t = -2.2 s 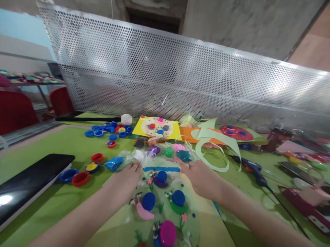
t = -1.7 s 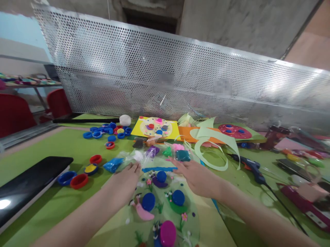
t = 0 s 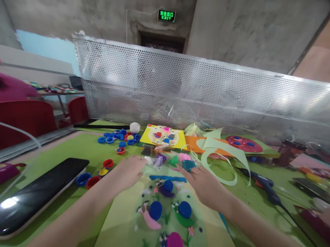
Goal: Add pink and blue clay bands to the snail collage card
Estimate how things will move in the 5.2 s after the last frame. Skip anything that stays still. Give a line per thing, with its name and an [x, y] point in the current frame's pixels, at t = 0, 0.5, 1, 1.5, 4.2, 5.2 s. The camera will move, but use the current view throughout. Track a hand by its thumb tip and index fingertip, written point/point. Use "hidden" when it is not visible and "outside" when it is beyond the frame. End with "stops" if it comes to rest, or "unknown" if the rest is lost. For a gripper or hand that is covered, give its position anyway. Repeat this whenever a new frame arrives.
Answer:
small plastic bag of blue clay: [128, 168] [131, 167] [151, 171] [162, 180] [119, 170] [119, 170]
left hand: [137, 171]/[144, 159] [132, 171]/[137, 156] [152, 176]/[166, 150] [158, 184]/[173, 152] [135, 177]/[146, 175] [142, 181]/[148, 177]
right hand: [198, 183]/[178, 166] [191, 184]/[175, 170] [179, 185]/[171, 162] [181, 186]/[176, 158] [204, 179]/[189, 164] [198, 181]/[188, 166]

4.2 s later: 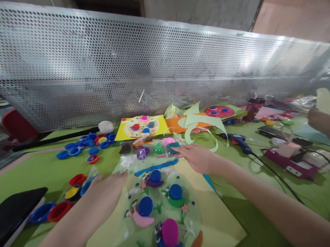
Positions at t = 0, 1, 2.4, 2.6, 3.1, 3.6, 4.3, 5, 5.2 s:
left hand: [114, 184]/[129, 176] [123, 185]/[132, 177] [122, 186]/[128, 174] [121, 186]/[128, 174] [120, 188]/[129, 174] [114, 190]/[126, 176] [114, 192]/[127, 176] [111, 195]/[127, 175] [113, 194]/[128, 175]
right hand: [188, 158]/[172, 148] [183, 162]/[171, 151] [188, 164]/[169, 152] [188, 161]/[171, 150] [191, 158]/[176, 145] [188, 168]/[170, 163] [196, 160]/[181, 152] [196, 166]/[177, 150] [196, 166]/[178, 147]

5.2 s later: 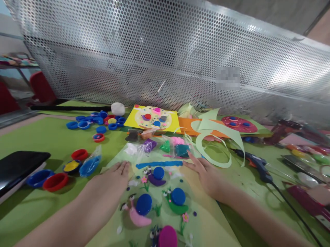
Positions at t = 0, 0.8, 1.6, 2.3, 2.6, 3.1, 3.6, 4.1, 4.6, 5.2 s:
left hand: [111, 181]/[129, 164] [109, 181]/[127, 165] [103, 184]/[120, 167] [104, 188]/[120, 173] [103, 192]/[119, 174] [106, 195]/[120, 175] [103, 196]/[120, 174] [103, 200]/[119, 175] [104, 201]/[120, 175] unknown
right hand: [203, 177]/[190, 150] [206, 170]/[193, 148] [195, 181]/[175, 163] [199, 180]/[181, 161] [203, 179]/[183, 160] [199, 180]/[179, 164] [206, 176]/[187, 154] stops

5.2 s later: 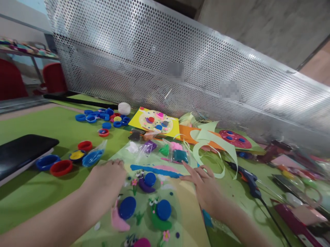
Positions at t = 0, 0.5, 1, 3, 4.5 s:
small plastic bag of blue clay: [93, 158] [93, 158] [93, 158] [93, 158] [166, 194]
right hand: [199, 184]/[184, 160] [201, 184]/[185, 161] [196, 184]/[187, 160] [194, 186]/[182, 164] [186, 209]/[173, 196]

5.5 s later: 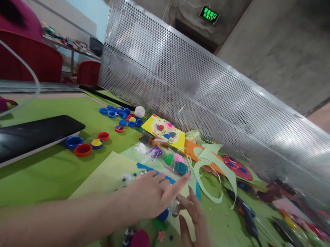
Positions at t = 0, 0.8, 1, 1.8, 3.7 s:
small plastic bag of blue clay: [174, 207] [167, 211] [169, 211] hidden [128, 139]
small piece of blue clay: hidden hidden hidden [189, 183] [182, 177]
left hand: [163, 193]/[187, 177] [157, 194]/[183, 169] [161, 192]/[185, 168] [154, 165]/[171, 146] unknown
right hand: [184, 216]/[189, 190] [173, 229]/[178, 191] [171, 222]/[175, 187] [197, 194]/[196, 177] [193, 188]/[190, 171]

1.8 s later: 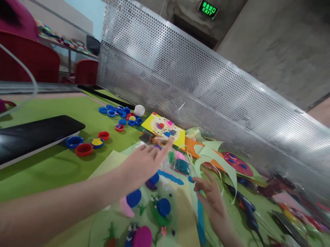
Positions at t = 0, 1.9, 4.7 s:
small piece of blue clay: [190, 179] [183, 174] [182, 175]
right hand: [198, 190]/[197, 174] [194, 184]/[191, 168] [189, 193]/[186, 168]

